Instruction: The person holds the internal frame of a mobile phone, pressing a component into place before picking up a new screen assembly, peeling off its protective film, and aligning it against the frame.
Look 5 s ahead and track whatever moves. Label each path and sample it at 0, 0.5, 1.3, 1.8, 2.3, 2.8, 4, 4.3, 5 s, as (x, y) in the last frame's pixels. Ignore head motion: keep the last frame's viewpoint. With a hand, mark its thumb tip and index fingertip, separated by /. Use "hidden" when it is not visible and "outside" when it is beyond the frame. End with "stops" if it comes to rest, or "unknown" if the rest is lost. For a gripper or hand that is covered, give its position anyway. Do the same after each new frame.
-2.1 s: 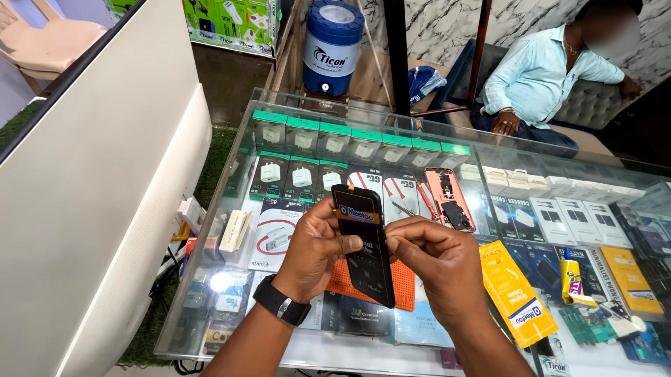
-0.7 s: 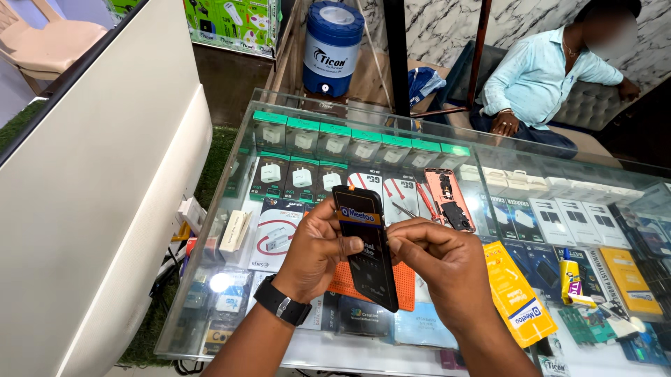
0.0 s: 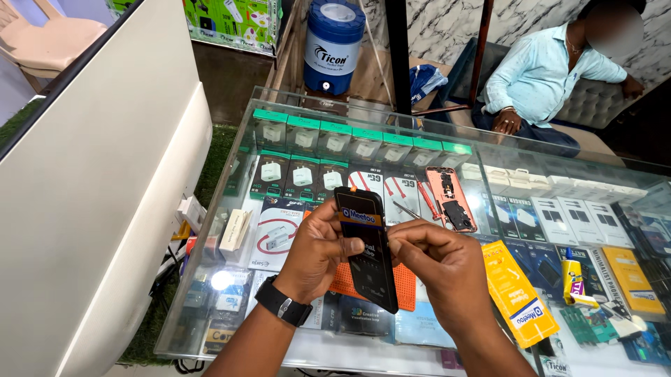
right hand: (395, 245)/(388, 240) (396, 245)/(389, 242) (398, 247)/(391, 242) (397, 247)/(390, 242) (398, 247)/(391, 242) (397, 247)/(391, 242) (394, 247)/(388, 243) (396, 248)/(390, 227) (399, 250)/(391, 231)

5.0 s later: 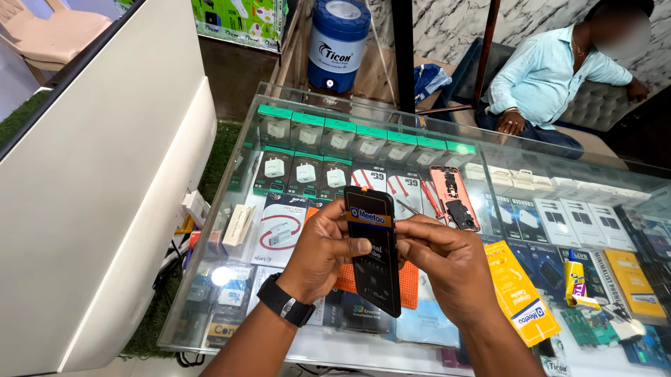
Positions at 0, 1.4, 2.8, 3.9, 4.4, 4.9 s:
black phone with Meetoo screen film: (373, 250) (375, 250) (373, 249) (380, 235) (378, 235) (380, 248)
left hand: (373, 246)/(371, 205) (374, 245)/(374, 203) (373, 243)/(372, 203) (379, 229)/(380, 192) (378, 228)/(378, 192) (378, 243)/(379, 203)
right hand: (402, 247)/(394, 229) (403, 245)/(394, 229) (401, 243)/(392, 227) (406, 229)/(398, 213) (404, 227)/(396, 212) (407, 243)/(399, 226)

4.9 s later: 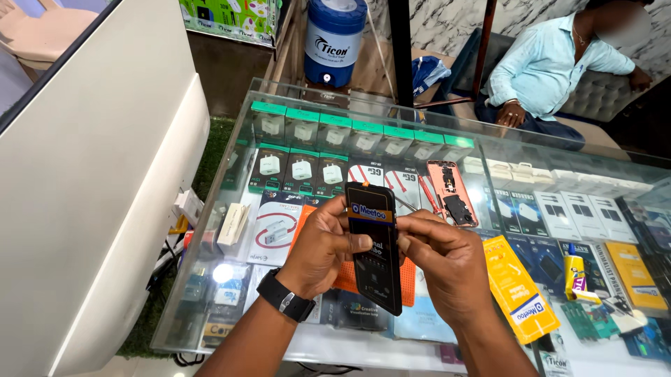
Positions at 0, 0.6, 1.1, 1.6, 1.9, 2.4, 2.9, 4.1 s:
left hand: (372, 242)/(373, 201) (376, 254)/(378, 213) (373, 251)/(376, 212) (370, 252)/(372, 215) (369, 251)/(373, 214) (372, 253)/(374, 215) (372, 252)/(375, 215) (373, 245)/(376, 208)
right hand: (402, 241)/(394, 225) (406, 254)/(397, 235) (406, 252)/(398, 233) (413, 249)/(399, 233) (410, 252)/(402, 233) (410, 253)/(401, 233) (409, 253)/(400, 233) (405, 247)/(394, 227)

